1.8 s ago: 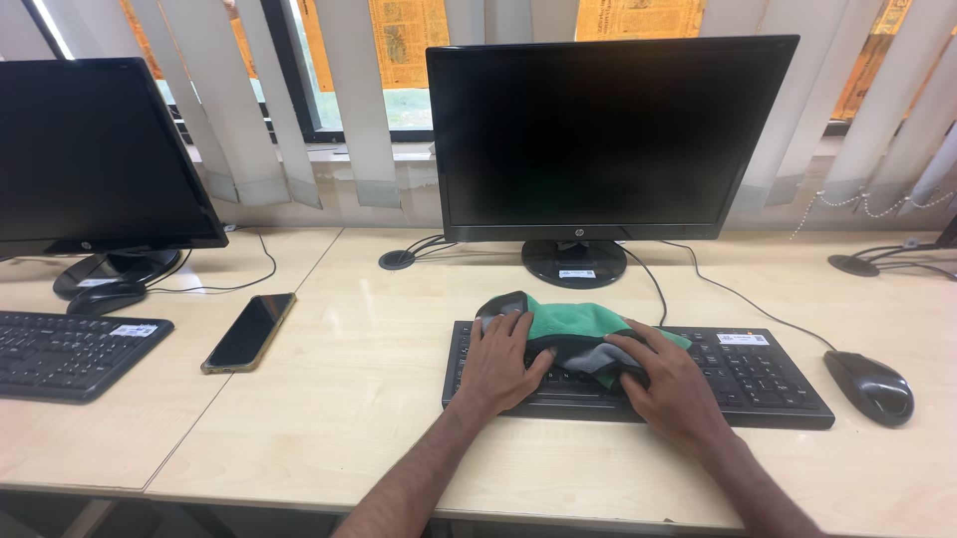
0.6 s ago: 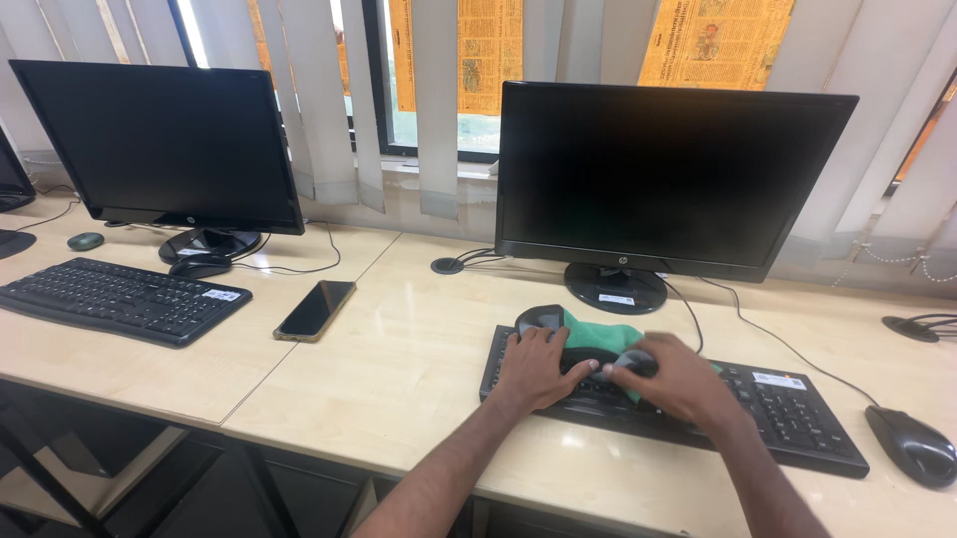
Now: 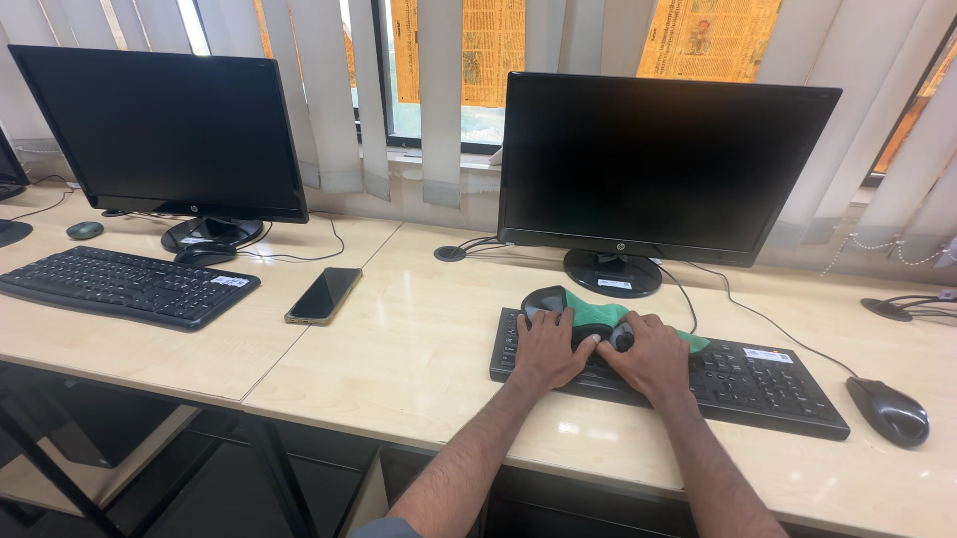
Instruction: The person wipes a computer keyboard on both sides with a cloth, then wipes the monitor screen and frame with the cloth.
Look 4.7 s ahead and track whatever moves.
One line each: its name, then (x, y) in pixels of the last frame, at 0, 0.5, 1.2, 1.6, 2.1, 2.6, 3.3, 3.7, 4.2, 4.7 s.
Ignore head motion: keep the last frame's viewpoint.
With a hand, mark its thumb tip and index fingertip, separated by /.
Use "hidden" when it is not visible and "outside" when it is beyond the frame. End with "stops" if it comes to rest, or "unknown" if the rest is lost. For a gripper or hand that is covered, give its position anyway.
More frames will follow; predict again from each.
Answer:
green and grey cloth: (601, 323) (607, 350) (654, 352) (665, 362) (638, 340) (648, 355) (644, 343) (658, 339) (593, 325) (687, 356)
left hand: (595, 340)/(565, 308) (574, 365)/(544, 342) (578, 359)/(562, 305) (561, 365)/(538, 333) (528, 348)/(508, 314) (552, 435)/(530, 343) (549, 401)/(522, 336) (552, 396)/(522, 328) (577, 395)/(522, 311) (578, 395)/(519, 326)
right hand: (602, 345)/(626, 325) (609, 384)/(632, 352) (670, 383)/(671, 350) (657, 394)/(671, 353) (631, 371)/(639, 334) (641, 398)/(650, 349) (645, 379)/(645, 340) (658, 368)/(663, 330) (599, 364)/(597, 331) (667, 403)/(693, 365)

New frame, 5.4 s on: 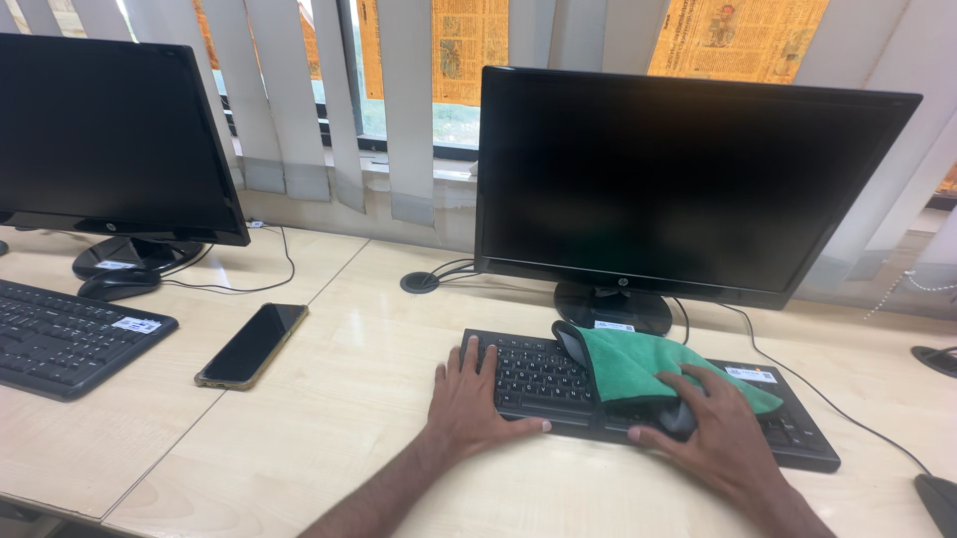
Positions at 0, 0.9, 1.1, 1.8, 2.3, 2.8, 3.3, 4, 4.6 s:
green and grey cloth: (655, 371) (715, 378) (699, 371) (728, 368) (565, 352) (599, 352) (701, 354) (656, 340) (741, 398)
left hand: (544, 432)/(487, 354) (531, 406)/(490, 359) (526, 401)/(493, 358) (525, 405)/(489, 356) (521, 404)/(487, 358) (523, 403)/(490, 361) (625, 439)/(594, 377) (645, 447)/(605, 384) (639, 442)/(598, 382)
right hand: (631, 443)/(660, 373) (682, 395)/(696, 372) (666, 385)/(683, 369) (691, 383)/(707, 367) (547, 385)/(554, 362) (566, 373)/(579, 355) (679, 371)/(696, 359) (648, 366)/(656, 346) (692, 415)/(709, 394)

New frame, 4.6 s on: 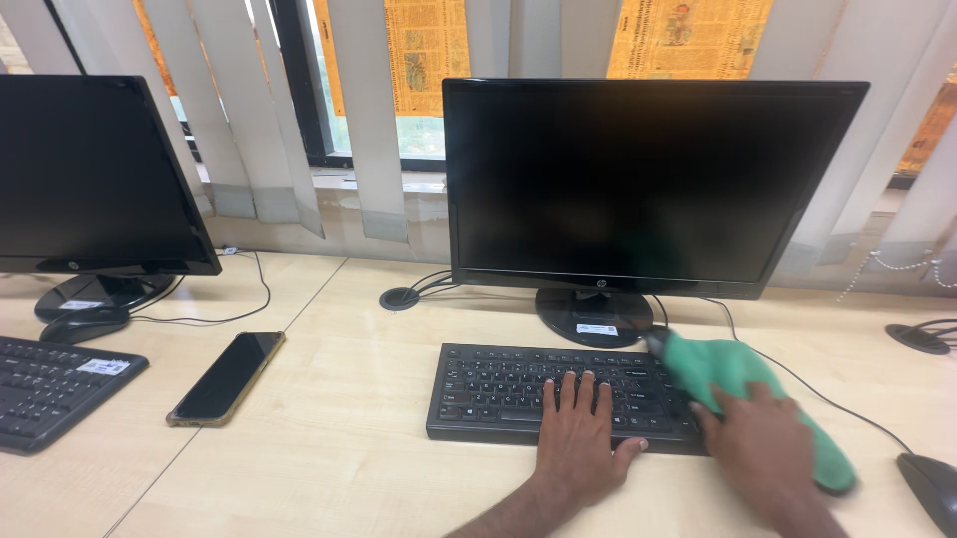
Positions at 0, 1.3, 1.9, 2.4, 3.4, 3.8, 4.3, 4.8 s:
green and grey cloth: (745, 392) (627, 345) (643, 349) (566, 343) (737, 357) (755, 367) (767, 418) (701, 408)
left hand: (642, 442)/(598, 382) (583, 442)/(528, 381) (587, 448)/(531, 385) (587, 445)/(531, 383) (587, 446)/(528, 384) (588, 445)/(528, 382) (582, 444)/(527, 383) (579, 439)/(525, 379)
right hand: (695, 411)/(712, 389) (623, 368)/(625, 342) (645, 371)/(648, 352) (580, 364)/(579, 345) (731, 371)/(741, 356) (735, 382)/(745, 368) (756, 447)/(766, 421) (660, 439)/(672, 398)

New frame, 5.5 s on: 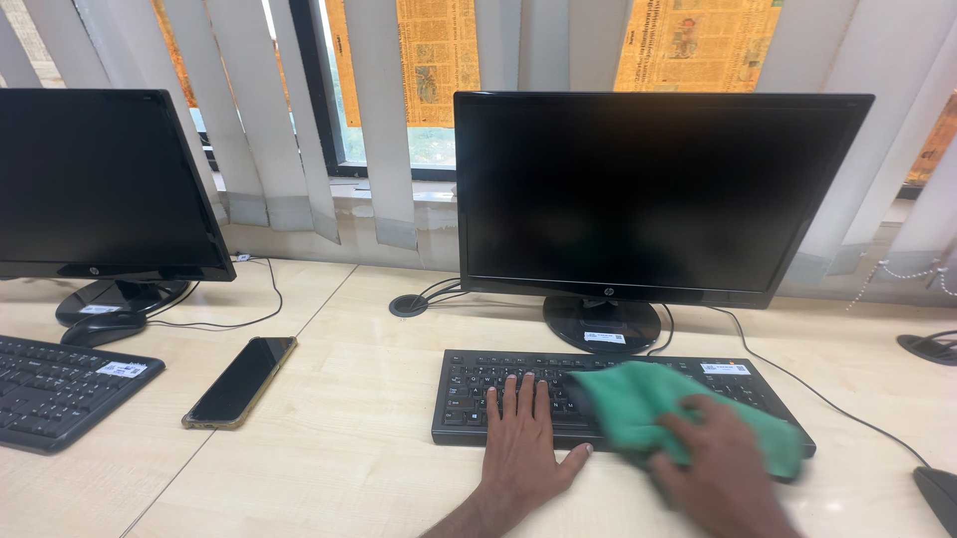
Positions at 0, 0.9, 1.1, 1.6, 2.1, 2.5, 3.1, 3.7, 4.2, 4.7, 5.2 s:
green and grey cloth: (673, 414) (534, 403) (536, 426) (505, 397) (561, 389) (523, 385) (580, 381) (649, 355) (664, 365) (747, 365) (743, 418)
left hand: (585, 451)/(532, 385) (501, 382)/(473, 358) (511, 387)/(467, 354) (510, 386)/(478, 353) (573, 376)/(537, 342) (531, 365)/(501, 341) (559, 356)/(565, 333) (548, 371)/(510, 363) (540, 370)/(514, 365) (549, 373)/(515, 359) (554, 381)/(512, 360)
right hand: (659, 457)/(659, 416) (510, 475)/(503, 419) (573, 418)/(548, 388) (582, 435)/(597, 376) (594, 447)/(604, 386) (599, 454)/(599, 383) (569, 435)/(567, 345) (624, 374)/(649, 367) (642, 376)/(674, 349) (725, 375)/(752, 367) (713, 452)/(747, 418)

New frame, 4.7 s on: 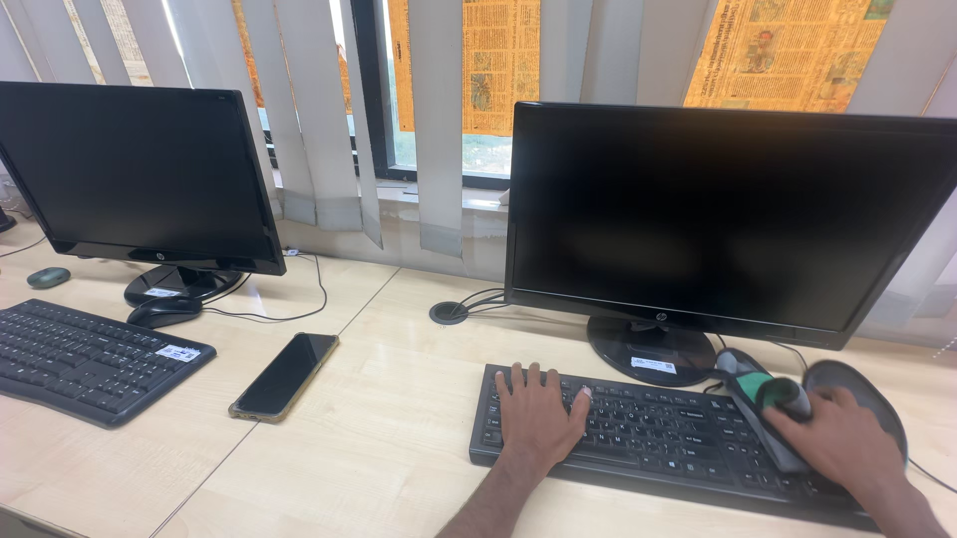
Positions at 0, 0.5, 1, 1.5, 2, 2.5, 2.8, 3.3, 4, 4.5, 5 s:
green and grey cloth: (800, 407) (794, 465) (674, 426) (680, 419) (675, 406) (748, 406) (633, 405) (747, 407) (682, 403) (666, 416) (661, 418)
left hand: (583, 394)/(548, 376) (588, 403)/(544, 376) (575, 395)/(544, 380) (582, 401)/(543, 376) (673, 481)/(645, 433) (587, 414)/(536, 378) (577, 405)/(540, 375) (581, 411)/(546, 375) (571, 404)/(543, 373) (563, 407)/(538, 374) (563, 405)/(539, 371)
right hand: (774, 414)/(805, 409) (757, 499)/(798, 465) (647, 457)/(662, 410) (652, 438)/(679, 406) (646, 422)/(673, 384) (707, 412)/(746, 402) (609, 430)/(622, 395) (713, 414)/(749, 397) (670, 428)/(685, 389) (661, 446)/(670, 397) (646, 449)/(659, 405)

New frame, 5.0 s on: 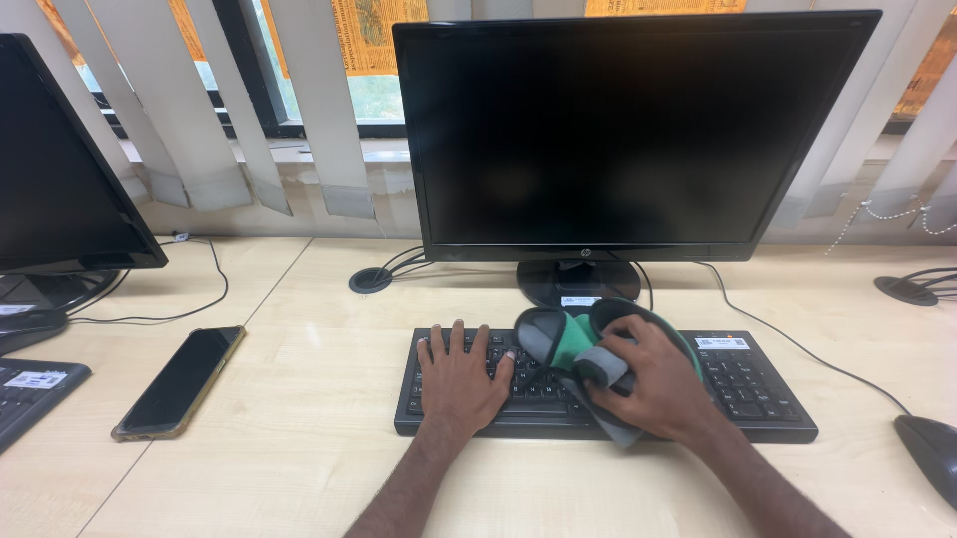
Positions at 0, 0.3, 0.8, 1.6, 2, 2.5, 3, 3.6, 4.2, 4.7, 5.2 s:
green and grey cloth: (601, 356) (613, 347) (594, 334) (556, 352) (547, 345) (703, 326) (593, 331) (648, 342) (672, 323) (692, 314) (592, 332)
left hand: (507, 359)/(480, 329) (505, 357)/(480, 327) (506, 355)/(479, 323) (494, 355)/(476, 325) (497, 362)/(469, 327) (573, 373)/(528, 331) (587, 387)/(540, 341) (591, 385)/(539, 336) (591, 387)/(531, 340) (594, 389)/(528, 341) (601, 393)/(538, 343)
right hand: (589, 389)/(598, 344) (609, 376)/(621, 333) (572, 355)/(599, 325) (540, 390)/(553, 352) (523, 374)/(539, 332) (676, 347)/(703, 320) (601, 362)/(600, 324) (641, 372)/(655, 336) (650, 345)/(673, 328) (680, 333)/(694, 320) (588, 360)/(597, 324)

